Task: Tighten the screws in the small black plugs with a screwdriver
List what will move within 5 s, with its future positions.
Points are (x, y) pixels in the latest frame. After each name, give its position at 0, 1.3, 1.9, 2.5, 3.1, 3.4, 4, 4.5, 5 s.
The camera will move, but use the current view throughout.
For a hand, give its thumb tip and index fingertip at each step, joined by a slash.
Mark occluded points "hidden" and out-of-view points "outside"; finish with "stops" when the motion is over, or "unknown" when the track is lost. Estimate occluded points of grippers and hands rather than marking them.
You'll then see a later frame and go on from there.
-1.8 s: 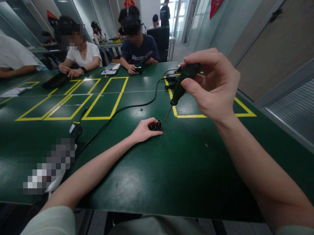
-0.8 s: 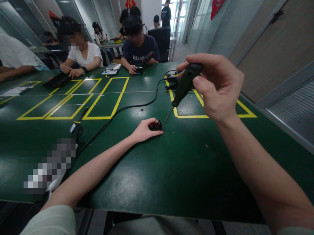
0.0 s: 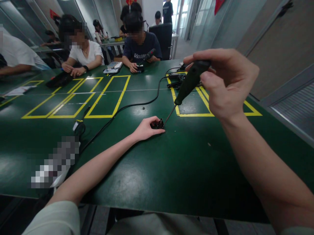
dark green-handled screwdriver: (184, 93) (183, 92) (182, 92) (182, 92) (181, 91) (179, 92) (178, 94) (177, 92) (188, 91)
right hand: (195, 78)/(194, 56) (192, 78)/(194, 54) (199, 73)/(192, 56) (191, 77)/(192, 58) (196, 76)/(193, 54) (194, 77)/(198, 50) (193, 81)/(196, 54) (191, 79)/(193, 55) (195, 71)/(195, 56)

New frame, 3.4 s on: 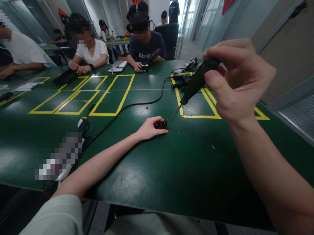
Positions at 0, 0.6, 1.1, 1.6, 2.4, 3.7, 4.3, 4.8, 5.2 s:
dark green-handled screwdriver: (190, 91) (188, 93) (187, 91) (198, 90) (175, 133) stops
small black plug body: (161, 125) (161, 125) (161, 124) (160, 124) (161, 125) (162, 115) (153, 122) (155, 125) (155, 126)
left hand: (169, 132)/(164, 127) (169, 132)/(164, 127) (170, 130)/(164, 127) (169, 130)/(164, 127) (170, 133)/(167, 127) (166, 118)/(165, 114) (157, 127)/(157, 123) (161, 135)/(162, 120) (163, 136)/(162, 123)
right hand: (203, 77)/(210, 49) (201, 81)/(207, 53) (200, 79)/(204, 54) (203, 71)/(205, 55) (164, 113)/(166, 112) stops

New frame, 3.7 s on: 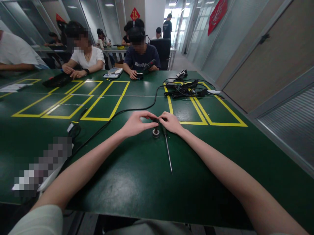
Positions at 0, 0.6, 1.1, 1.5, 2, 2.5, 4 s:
small black plug body: (155, 121) (146, 127) (148, 130) (148, 132) (150, 132) (143, 133) (108, 109)
left hand: (158, 124)/(158, 120) (150, 133)/(150, 129) (153, 141)/(155, 126) (156, 142)/(155, 129) (158, 139)/(154, 134) (140, 122)/(144, 117) (117, 111)/(112, 113)

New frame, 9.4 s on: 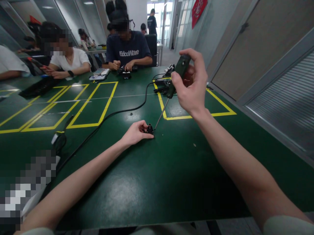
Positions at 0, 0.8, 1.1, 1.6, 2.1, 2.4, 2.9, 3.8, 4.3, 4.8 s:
dark green-handled screwdriver: (172, 87) (161, 93) (163, 94) (164, 94) (163, 94) (165, 96) (163, 94) (170, 92) (164, 92) (165, 94)
right hand: (170, 73)/(176, 58) (157, 88)/(160, 59) (157, 90)/(161, 65) (162, 86)/(164, 59) (168, 83)/(170, 54) (167, 82)/(169, 59) (173, 76)/(167, 58) (173, 80)/(173, 62) (171, 78)/(168, 61) (174, 76)/(167, 62)

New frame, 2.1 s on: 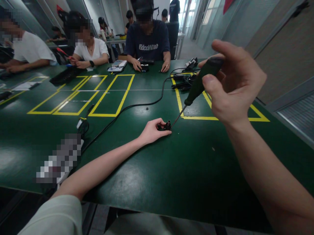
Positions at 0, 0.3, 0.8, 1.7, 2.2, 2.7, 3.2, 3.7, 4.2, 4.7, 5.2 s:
right hand: (200, 80)/(214, 46) (199, 79)/(209, 52) (210, 72)/(208, 51) (210, 76)/(216, 56) (207, 74)/(207, 54) (211, 71)/(207, 56) (203, 79)/(201, 61) (211, 76)/(209, 49) (209, 74)/(207, 50) (204, 79)/(207, 53) (206, 79)/(208, 52)

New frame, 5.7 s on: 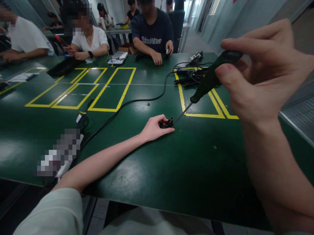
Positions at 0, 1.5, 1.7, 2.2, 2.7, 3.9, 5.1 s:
dark green-handled screwdriver: (204, 87) (220, 83) (212, 88) (207, 85) (200, 87) (201, 92) (200, 91)
right hand: (214, 74)/(226, 40) (223, 70)/(239, 34) (218, 72)/(232, 38) (215, 73)/(242, 32) (207, 78)/(223, 43) (208, 83)/(224, 47) (214, 76)/(222, 48)

